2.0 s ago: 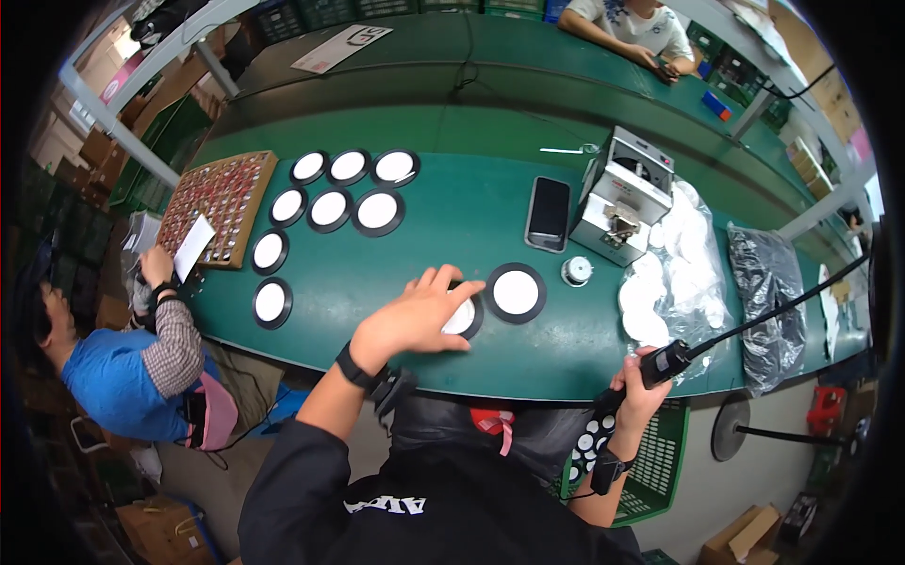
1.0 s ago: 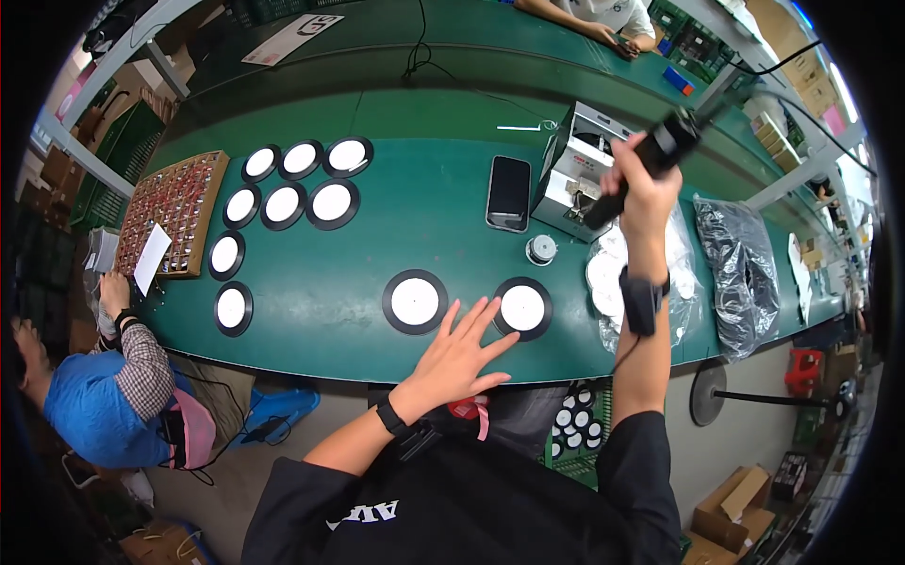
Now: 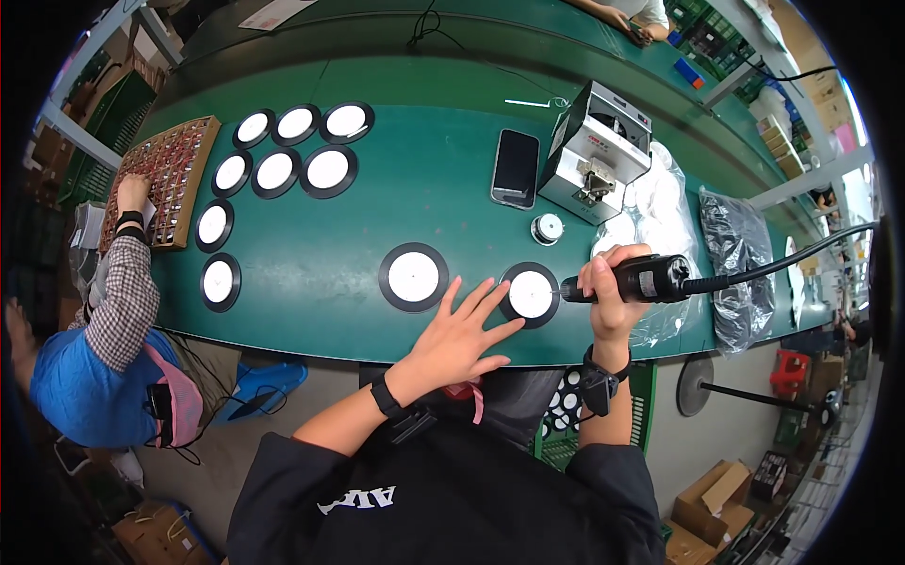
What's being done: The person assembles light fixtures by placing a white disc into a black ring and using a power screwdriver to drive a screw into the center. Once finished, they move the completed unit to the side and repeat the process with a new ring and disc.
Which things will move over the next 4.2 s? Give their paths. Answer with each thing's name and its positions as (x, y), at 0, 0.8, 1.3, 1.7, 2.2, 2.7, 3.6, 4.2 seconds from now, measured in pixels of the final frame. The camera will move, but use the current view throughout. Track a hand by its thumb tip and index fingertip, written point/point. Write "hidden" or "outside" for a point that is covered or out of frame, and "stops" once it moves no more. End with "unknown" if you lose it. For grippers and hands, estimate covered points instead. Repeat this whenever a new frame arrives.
black corded power screwdriver: (626, 281) (673, 227) (605, 251) (594, 232) (602, 232) (602, 243) (608, 257) (607, 247)
right hand: (597, 258)/(614, 256) (655, 200)/(667, 188) (570, 233)/(591, 221) (552, 215)/(572, 214) (576, 212)/(590, 205) (573, 223)/(590, 214) (575, 238)/(594, 230) (572, 232)/(591, 224)

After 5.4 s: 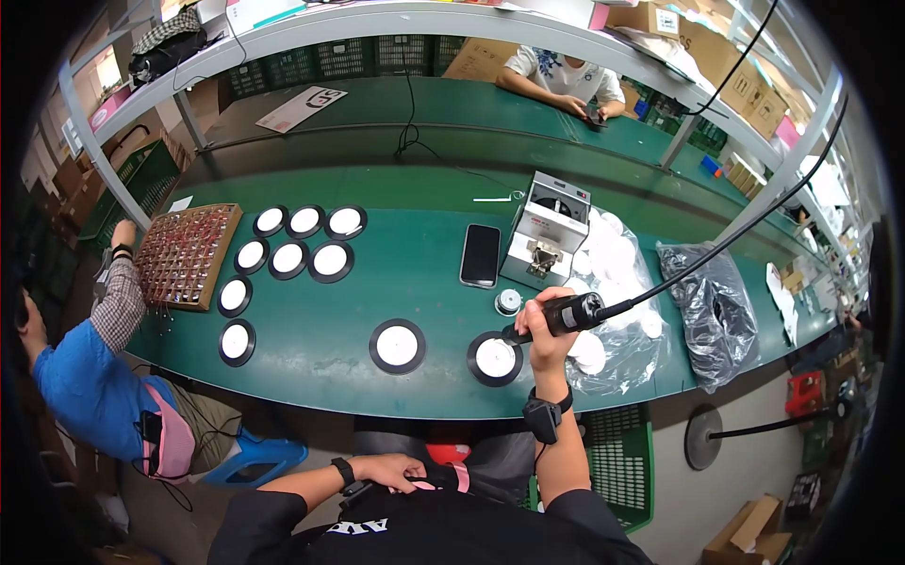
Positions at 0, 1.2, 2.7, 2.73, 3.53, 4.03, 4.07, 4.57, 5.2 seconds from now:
black corded power screwdriver: (557, 318) (555, 318) (532, 295) (530, 294) (588, 203) (543, 331) (543, 331) (531, 334) (617, 241)
left hand: (413, 491)/(421, 484) (424, 502)/(424, 484) (473, 400)/(482, 366) (473, 401)/(482, 366) (470, 400)/(477, 383) (470, 402)/(479, 374) (470, 402)/(479, 373) unknown
right hand: (530, 303)/(544, 295) (524, 305)/(540, 301) (497, 294)/(509, 276) (496, 293)/(508, 275) (578, 184)/(587, 183) (516, 319)/(535, 304) (514, 321)/(534, 305) (496, 326)/(511, 315) (600, 213)/(615, 199)

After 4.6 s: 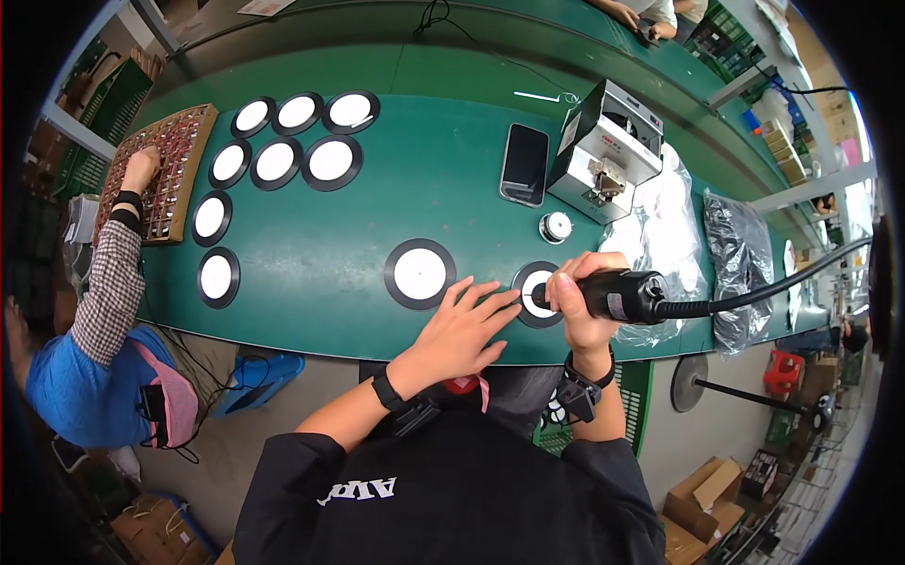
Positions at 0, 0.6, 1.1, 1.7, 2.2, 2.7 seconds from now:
black corded power screwdriver: (602, 295) (719, 213) (694, 274) (629, 332) stops
right hand: (559, 276)/(581, 266) (710, 174)/(727, 163) (692, 244)/(708, 229) (598, 308)/(625, 300) (597, 308)/(619, 308) (598, 305)/(620, 294)

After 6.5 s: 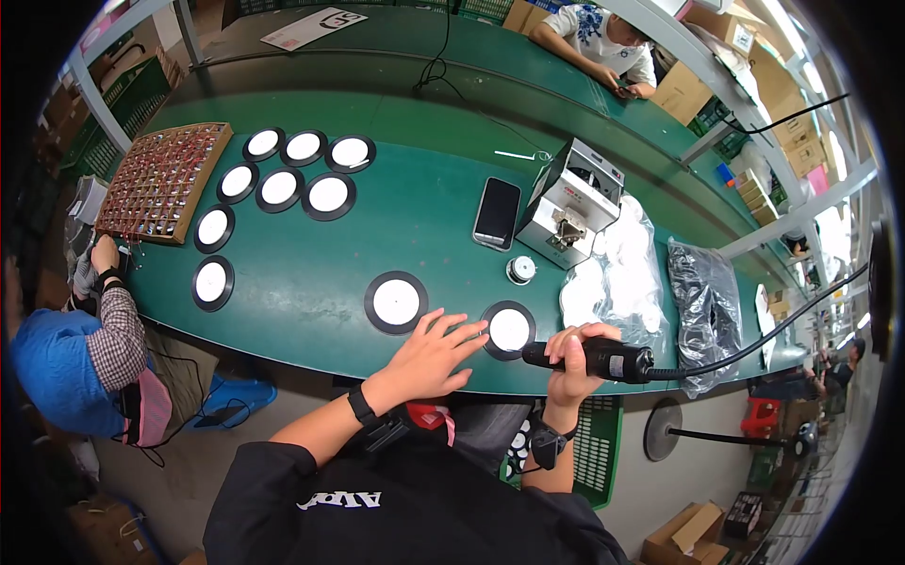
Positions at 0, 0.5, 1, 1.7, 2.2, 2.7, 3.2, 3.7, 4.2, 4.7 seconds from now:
black corded power screwdriver: (590, 357) (587, 356) (588, 356) (590, 356) (579, 346) (632, 409) (629, 419) (639, 203) (582, 324) (552, 317)
black ring fixture with white disc: (396, 302) (396, 302) (396, 302) (396, 302) (396, 302) (396, 302) (396, 302) (454, 311) (464, 313) (465, 314)

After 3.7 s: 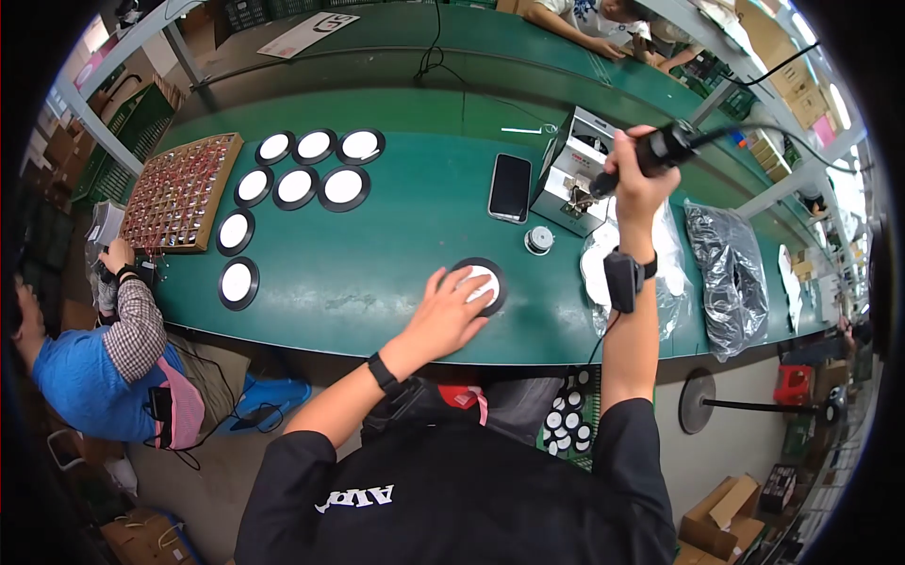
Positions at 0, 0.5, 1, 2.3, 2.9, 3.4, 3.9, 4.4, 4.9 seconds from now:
black corded power screwdriver: (645, 160) (600, 283) (571, 279) (566, 272) (568, 266) (569, 267) (563, 273) (564, 266) (571, 294)
black ring fixture with white disc: (477, 287) (487, 288) (488, 288) hidden (487, 288) (487, 288) (487, 289) (488, 285) (496, 291)
right hand: (619, 136)/(630, 134) (571, 259)/(586, 246) (533, 267)/(552, 256) (531, 259)/(548, 247) (533, 255)/(549, 238) (535, 256)/(550, 246) (522, 264)/(540, 256) (529, 257)/(545, 242) (545, 276)/(562, 259)

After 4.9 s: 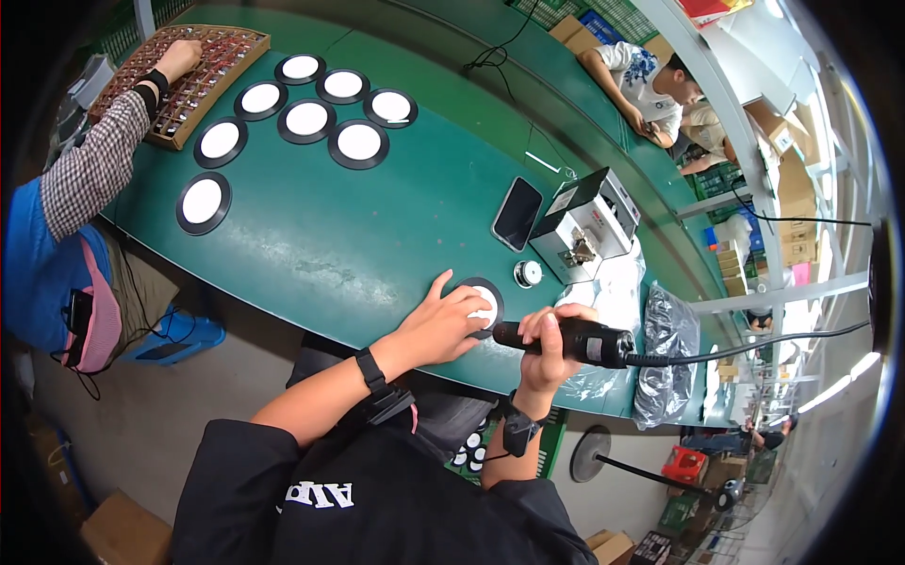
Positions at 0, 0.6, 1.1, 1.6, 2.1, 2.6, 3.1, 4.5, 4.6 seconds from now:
black corded power screwdriver: (566, 339) (671, 257) (629, 312) (591, 350) (587, 349) (655, 239) (603, 343) (657, 242) (657, 241)
black ring fixture with white disc: (475, 307) (490, 319) (495, 317) (493, 318) (495, 316) (488, 319) stops
left hand: (472, 345)/(483, 327) (467, 336)/(482, 331) (483, 350)/(496, 332) (487, 355)/(498, 334) (489, 354)/(501, 336) (456, 334)/(477, 329) (467, 346)/(481, 334) (452, 334)/(479, 335) (452, 334)/(479, 336)
right hand: (548, 315)/(567, 305) (668, 223)/(675, 227) (624, 281)/(635, 279) (577, 325)/(596, 321) (568, 324)/(581, 324) (651, 211)/(654, 217) (587, 316)/(603, 310) (653, 214)/(658, 223) (651, 213)/(656, 220)

